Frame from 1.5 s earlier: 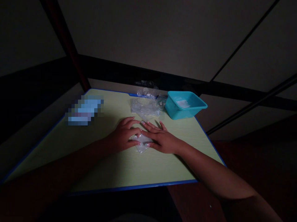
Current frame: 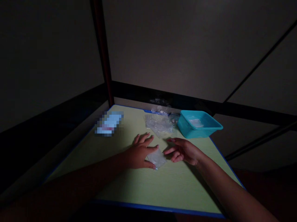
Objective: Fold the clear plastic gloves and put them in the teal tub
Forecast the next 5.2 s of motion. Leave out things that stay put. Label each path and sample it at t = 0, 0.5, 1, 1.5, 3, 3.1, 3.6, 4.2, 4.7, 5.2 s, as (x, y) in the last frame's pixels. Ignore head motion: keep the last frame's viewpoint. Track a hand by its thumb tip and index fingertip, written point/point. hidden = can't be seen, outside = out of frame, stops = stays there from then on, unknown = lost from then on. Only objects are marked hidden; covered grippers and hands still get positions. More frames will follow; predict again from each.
clear plastic glove: (156, 158) (156, 158) (156, 158) (155, 159) (157, 151) (157, 149) (157, 148) (158, 149) (158, 148) (172, 134)
right hand: (172, 142)/(167, 141) (171, 143)/(166, 142) (165, 149)/(164, 151) (160, 161)/(164, 162) (164, 148)/(165, 150) (162, 149)/(162, 149) (159, 153)/(158, 153) (163, 144)/(163, 141) (163, 148)/(165, 149) (178, 133)/(180, 136)

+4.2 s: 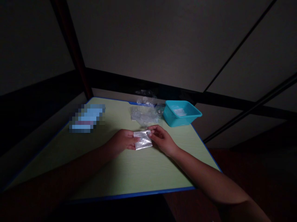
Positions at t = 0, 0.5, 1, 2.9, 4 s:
clear plastic glove: (143, 139) (144, 138) (158, 123) (178, 110) hidden
right hand: (148, 135)/(148, 131) (147, 138)/(150, 139) (162, 122)/(164, 125) (176, 111)/(177, 109) unknown

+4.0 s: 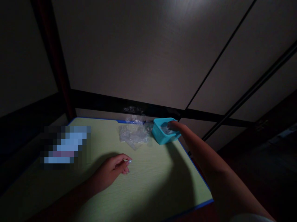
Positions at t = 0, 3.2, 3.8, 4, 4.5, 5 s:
clear plastic glove: hidden hidden (133, 137) (134, 137) (133, 138) (117, 174)
left hand: (131, 162)/(131, 162) (129, 161)/(129, 163) (128, 156)/(128, 156) (127, 155)/(127, 155) (124, 149)/(124, 144) (127, 155)/(123, 160)

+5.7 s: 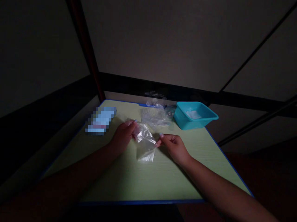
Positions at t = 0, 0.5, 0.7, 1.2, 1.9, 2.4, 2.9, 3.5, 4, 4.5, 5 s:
clear plastic glove: (145, 141) (150, 160) (152, 155) (152, 148) (153, 147) (149, 151) (150, 148) (152, 147) (153, 144) (153, 145) (153, 147)
left hand: (138, 122)/(136, 129) (151, 134)/(145, 141) (153, 138)/(150, 145) (152, 139)/(146, 145) (155, 143)/(146, 144) (153, 141)/(150, 147) (152, 138)/(149, 146) (150, 132)/(152, 140) (151, 134)/(151, 138) (152, 135)/(152, 139) (154, 140)/(152, 142)
right hand: (160, 135)/(157, 145) (143, 163)/(151, 159) (145, 152)/(150, 154) (152, 146)/(154, 151) (155, 143)/(153, 150) (153, 143)/(153, 147) (155, 142)/(158, 147) (155, 145)/(158, 146) (155, 141)/(157, 144) (156, 143)/(157, 142) (156, 140)/(157, 140)

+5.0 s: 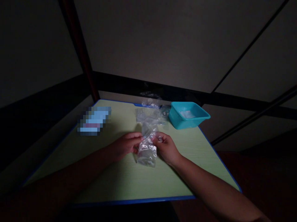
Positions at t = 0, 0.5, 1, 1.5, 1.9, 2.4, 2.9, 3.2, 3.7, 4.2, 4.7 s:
clear plastic glove: (148, 146) (140, 145) (143, 149) (143, 143) (145, 144) (146, 146) (148, 144) (146, 141) (143, 139) (146, 140) (148, 145)
left hand: (148, 139)/(146, 141) (147, 139)/(140, 140) (148, 137)/(142, 142) (132, 121)/(135, 129) (139, 126)/(138, 130) (142, 133)/(139, 123) (136, 128)/(138, 120) (132, 125)/(133, 118) (126, 119)/(128, 114) (127, 115)/(136, 120) (133, 125)/(135, 117)
right hand: (150, 139)/(151, 140) (147, 146)/(146, 141) (147, 144)/(150, 144) (156, 133)/(159, 134) (157, 132)/(157, 131) (153, 136)/(159, 124) (165, 125)/(160, 130) (167, 122)/(162, 127) (158, 130)/(161, 131) (156, 133)/(158, 132) (162, 133)/(164, 121)

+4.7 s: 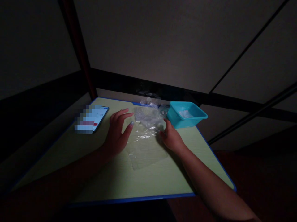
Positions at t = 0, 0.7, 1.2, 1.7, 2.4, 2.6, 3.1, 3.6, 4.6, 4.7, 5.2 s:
clear plastic glove: (147, 144) (137, 167) (133, 169) (134, 166) (134, 167) (135, 166) (141, 157) stops
left hand: (132, 123)/(134, 116) (136, 128)/(137, 125) (127, 131)/(132, 124) (134, 137)/(134, 130) (134, 132)/(131, 133) (128, 131)/(126, 132) (138, 141)/(139, 133) (132, 137)/(125, 122) (134, 143)/(132, 138) (135, 146)/(130, 145) (136, 133)/(126, 145)
right hand: (160, 132)/(162, 120) (146, 177)/(132, 158) (151, 188)/(134, 161) (154, 179)/(140, 147) (154, 182)/(137, 151) (154, 180)/(141, 144) (149, 164)/(146, 133) (150, 175)/(139, 144) unknown

